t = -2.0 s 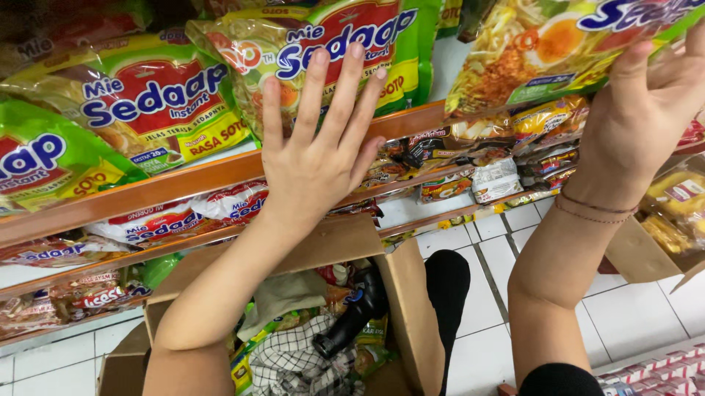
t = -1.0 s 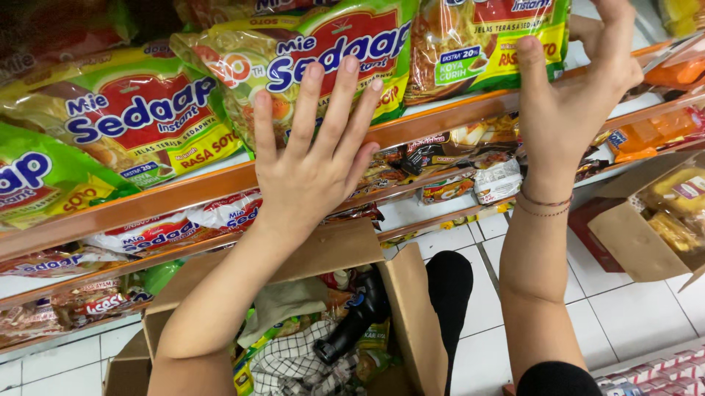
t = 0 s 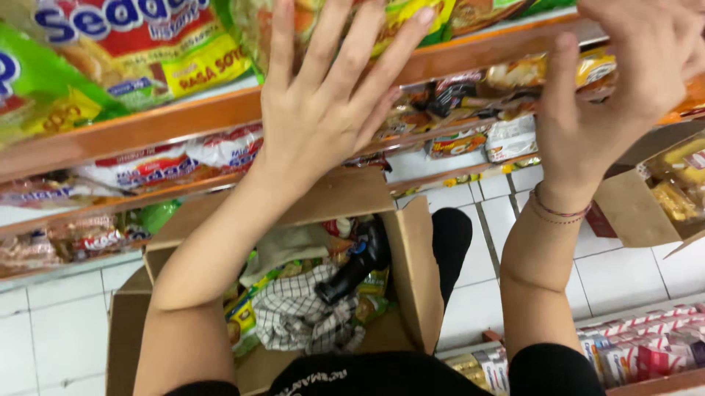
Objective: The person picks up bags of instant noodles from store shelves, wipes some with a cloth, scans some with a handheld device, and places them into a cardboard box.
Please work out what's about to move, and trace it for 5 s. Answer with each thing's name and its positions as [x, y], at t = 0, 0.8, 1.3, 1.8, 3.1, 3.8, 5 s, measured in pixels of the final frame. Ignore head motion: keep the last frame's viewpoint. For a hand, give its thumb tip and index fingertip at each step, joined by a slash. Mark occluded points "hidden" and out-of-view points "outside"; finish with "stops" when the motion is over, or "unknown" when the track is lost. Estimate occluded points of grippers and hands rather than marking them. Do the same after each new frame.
green Mie Sedaap noodle packet: hidden hidden [316, 243] [312, 238] [292, 298] [425, 193] outside
pale green cloth: [284, 251] [286, 231] [264, 229] [271, 219] hidden hidden hidden
left hand: [368, 92]/[403, 31] [338, 251]/[337, 246] [291, 249]/[293, 238] [278, 245]/[284, 232] [217, 257]/[246, 203] [348, 204]/[316, 143] outside
right hand: [568, 57]/[574, 26] [377, 231]/[376, 225] [336, 244]/[328, 238] [337, 248]/[339, 247] [374, 377]/[391, 321] [443, 229]/[461, 176] outside

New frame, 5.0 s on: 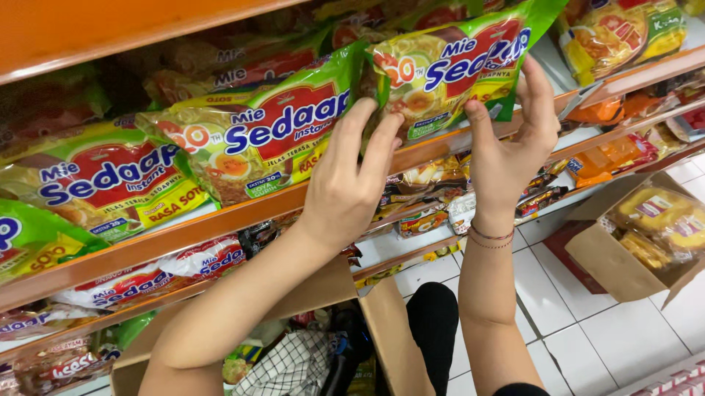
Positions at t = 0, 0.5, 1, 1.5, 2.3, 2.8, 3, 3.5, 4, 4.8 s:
green Mie Sedaap noodle packet: [454, 68] [441, 65] [422, 74] [409, 102] stops
green Mie Sedaap noodle packet: hidden hidden hidden hidden [257, 352] outside outside outside [361, 301] [520, 232]
left hand: [390, 144]/[391, 111] [377, 149]/[381, 118] [376, 168]/[375, 135] [265, 341]/[263, 332] [251, 371]/[244, 347] outside outside outside outside/[261, 330] [434, 259]/[428, 200]
right hand: [466, 97]/[519, 63] [443, 119]/[472, 80] [394, 134]/[385, 98] [329, 262]/[328, 241] [255, 367]/[240, 357] [265, 334]/[260, 321] [259, 390]/[238, 354] outside/[256, 351] [358, 346]/[339, 295] [499, 244]/[566, 174]

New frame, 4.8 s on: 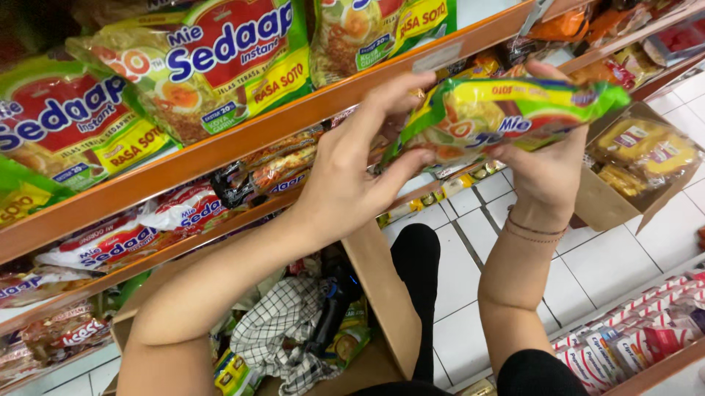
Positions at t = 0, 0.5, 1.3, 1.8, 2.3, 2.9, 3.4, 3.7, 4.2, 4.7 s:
green Mie Sedaap noodle packet: [507, 116] outside outside outside outside outside hidden hidden hidden hidden
green Mie Sedaap noodle packet: [197, 318] [197, 318] [197, 318] [197, 318] [197, 318] [197, 318] [197, 318] [197, 318] [197, 318] [208, 308]
black and white checked cloth: [281, 330] [281, 330] [281, 330] [281, 330] [281, 330] [281, 330] [281, 330] [274, 317] [296, 333] [277, 325]
left hand: [422, 155]/[411, 86] [421, 104]/[413, 41] [417, 83]/[407, 24] [405, 87]/[391, 41] [410, 94]/[403, 45] [396, 135]/[414, 84] [242, 271]/[234, 251] [271, 315]/[264, 278] [296, 353]/[298, 355] [285, 358]/[286, 353]
right hand: [487, 143]/[550, 61] outside outside outside [461, 19]/outside [441, 40]/[498, 8] [324, 187]/[334, 164] [259, 247]/[260, 234] [234, 320]/[215, 316] [222, 306]/[217, 307]

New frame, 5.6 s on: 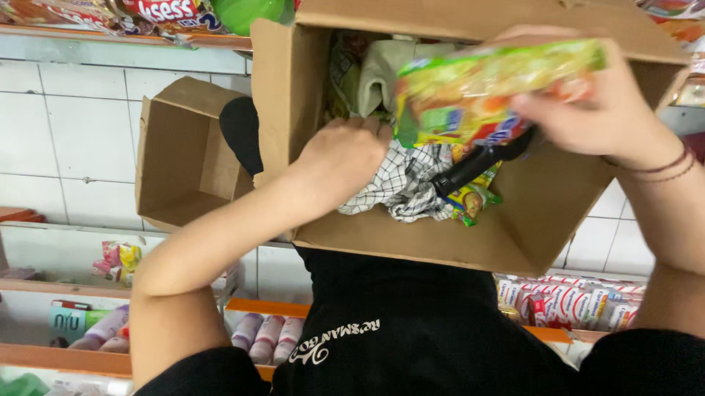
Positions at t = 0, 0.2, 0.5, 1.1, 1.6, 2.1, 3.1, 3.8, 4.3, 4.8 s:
green Mie Sedaap noodle packet: [496, 93] [626, 82] [662, 95] [636, 106] [657, 90] [577, 116] [657, 18] outside [589, 89] [599, 81]
pale green cloth: [391, 68] [411, 61] [399, 58] [478, 76] outside outside [467, 194] [575, 54] outside outside
left hand: [368, 154]/[375, 144] [396, 98]/[401, 80] [398, 75]/[408, 46] [421, 79]/[395, 68] [633, 160]/outside [648, 132]/outside [519, 136]/[506, 37] [534, 179]/[629, 127] [596, 103]/outside [588, 125]/[654, 4]
right hand: [519, 102]/[502, 67] outside/[696, 1] outside outside/[699, 24] [623, 83]/outside [660, 61]/outside outside outside [673, 77]/[565, 7] outside

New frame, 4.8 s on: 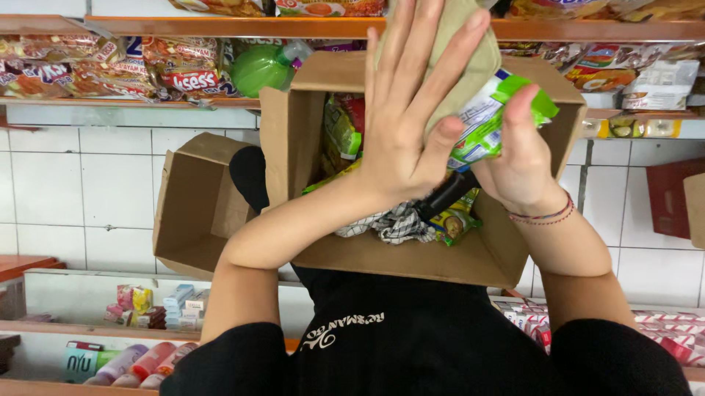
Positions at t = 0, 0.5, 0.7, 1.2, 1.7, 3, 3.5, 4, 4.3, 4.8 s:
green Mie Sedaap noodle packet: [490, 116] [562, 91] [587, 107] [558, 122] [538, 122] [390, 222] [419, 180] [407, 229] [422, 182] [457, 72]
pale green cloth: [452, 61] [438, 121] [411, 115] [389, 116] stops
black and white checked cloth: [391, 223] [391, 223] [391, 223] [391, 223] [365, 198] hidden hidden [436, 219] [453, 205] [468, 201]
left hand: [469, 142]/[493, 68] [437, 178]/[474, 181] [407, 160]/[430, 145] [404, 173]/[400, 157] [357, 158]/[367, 150] unknown
right hand: [549, 81]/[472, 52] outside/[631, 11] outside/[658, 41] [673, 116]/[610, 72] [642, 108]/[579, 77] [441, 117]/[390, 120] [433, 121]/[396, 124] [421, 121]/[381, 125] [445, 121]/[399, 117] [526, 107]/[474, 81]

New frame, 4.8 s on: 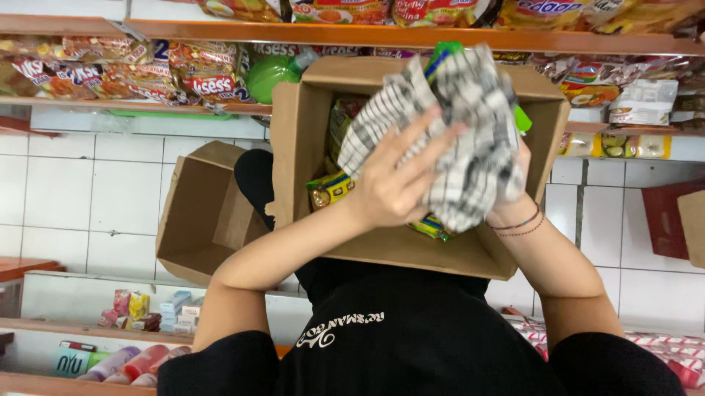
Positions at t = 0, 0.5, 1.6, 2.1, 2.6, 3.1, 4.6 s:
green Mie Sedaap noodle packet: [452, 66] [508, 84] [514, 102] [481, 81] [510, 98] [536, 133] [620, 149]
black and white checked cloth: [446, 137] [453, 156] [453, 174] [470, 156] [464, 164] [360, 164] [361, 154]
black handheld barcode scanner: [442, 173] [442, 173] [442, 173] [442, 173] [442, 173] [442, 173] [464, 165]
left hand: [425, 177]/[416, 167] [436, 189]/[421, 190] [442, 214]/[470, 201] [458, 185]/[464, 176] [446, 194]/[478, 178] [369, 186]/[396, 160] [452, 198]/[443, 169]
right hand: [516, 99]/[467, 75] [561, 101]/[507, 80] [569, 103]/[514, 80] [548, 128]/[514, 87] [581, 116]/[540, 75] [627, 143]/[594, 103] [660, 171]/[640, 140]

